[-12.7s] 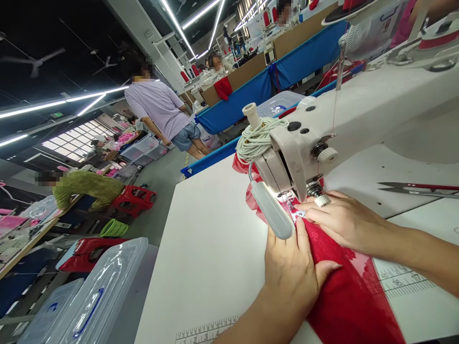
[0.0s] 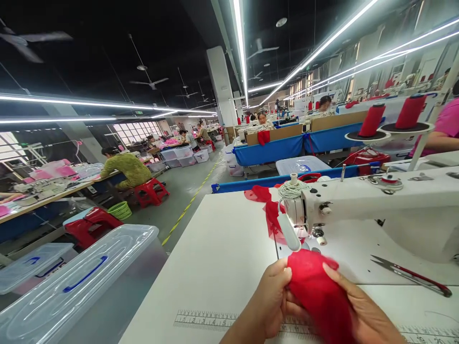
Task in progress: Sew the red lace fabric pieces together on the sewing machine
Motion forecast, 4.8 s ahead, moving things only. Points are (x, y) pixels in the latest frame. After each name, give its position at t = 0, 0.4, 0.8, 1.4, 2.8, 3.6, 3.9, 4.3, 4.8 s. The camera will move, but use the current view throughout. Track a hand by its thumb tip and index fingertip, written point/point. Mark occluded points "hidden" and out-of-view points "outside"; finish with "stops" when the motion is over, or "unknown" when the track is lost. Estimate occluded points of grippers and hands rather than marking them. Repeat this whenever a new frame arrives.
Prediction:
red lace fabric piece: (318, 290) (328, 311) (322, 323) (331, 321) (328, 309) (334, 326) stops
left hand: (302, 268)/(304, 267) (300, 302)/(302, 305) (313, 274)/(308, 284) (308, 274)/(301, 277) (287, 260)/(280, 261) (303, 276)/(302, 258) (301, 273)/(303, 257) stops
right hand: (321, 263)/(307, 268) (337, 282)/(337, 288) (324, 296)/(321, 298) (335, 290)/(340, 304) (319, 267)/(302, 265) (322, 266)/(302, 259) (321, 263)/(304, 259) (323, 260)/(304, 258) (321, 258)/(307, 261)

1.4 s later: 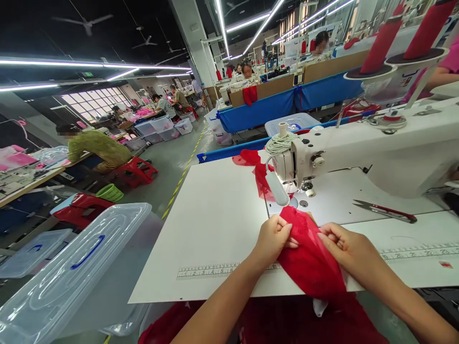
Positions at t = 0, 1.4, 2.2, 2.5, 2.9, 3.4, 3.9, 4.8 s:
left hand: (293, 225)/(287, 229) (274, 216)/(268, 218) (289, 227)/(289, 212) (287, 225)/(290, 211) (286, 223)/(289, 211) (286, 224)/(289, 209) (291, 227)/(289, 209) (299, 229)/(289, 218)
right hand: (317, 235)/(320, 244) (304, 218)/(289, 218) (307, 216)/(289, 213) (306, 214)/(290, 213) (307, 212)/(291, 212) (306, 210)/(293, 214) (304, 210)/(289, 210) (315, 220)/(302, 226)

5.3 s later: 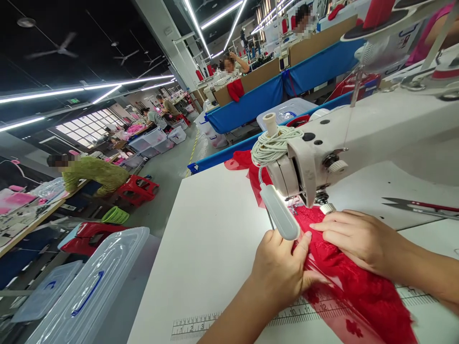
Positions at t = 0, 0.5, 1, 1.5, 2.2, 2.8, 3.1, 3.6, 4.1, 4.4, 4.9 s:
red lace fabric piece: (351, 279) (344, 278) (340, 267) (345, 275) (341, 270) (340, 264) (341, 264) (343, 267) (345, 269) (347, 269) (345, 262)
left hand: (338, 287)/(308, 233) (330, 271)/(306, 228) (319, 254)/(300, 221) (317, 256)/(303, 243) (329, 274)/(306, 229) (315, 256)/(298, 255) (317, 254)/(303, 236) (332, 276)/(307, 232) (335, 284)/(310, 234) (337, 286)/(311, 232) (326, 261)/(304, 224)
right hand: (337, 236)/(321, 244) (334, 230)/(322, 241) (328, 221)/(318, 233) (333, 233)/(310, 238) (331, 222)/(323, 225) (317, 214)/(321, 208) (322, 212)/(328, 205) (332, 220)/(314, 224) (331, 217)/(318, 224) (332, 217)/(328, 227) (326, 212)/(321, 223)

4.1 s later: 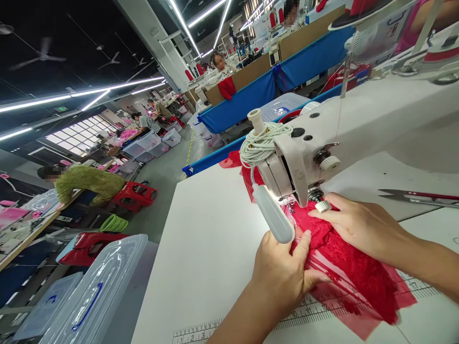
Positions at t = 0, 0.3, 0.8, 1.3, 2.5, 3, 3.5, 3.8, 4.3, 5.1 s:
red lace fabric piece: (346, 268) (348, 268) (345, 260) (338, 251) (324, 229) (330, 242) (330, 249) (328, 250) stops
left hand: (336, 286)/(309, 233) (338, 289)/(309, 230) (325, 261)/(302, 223) (315, 253)/(300, 217) (311, 247)/(300, 219) (312, 251)/(300, 221) (315, 257)/(300, 221) (317, 257)/(301, 221) (319, 257)/(302, 219) (307, 248)/(304, 248)
right hand: (328, 214)/(316, 222) (330, 213)/(326, 225) (324, 209)/(319, 220) (328, 212)/(313, 198) unknown

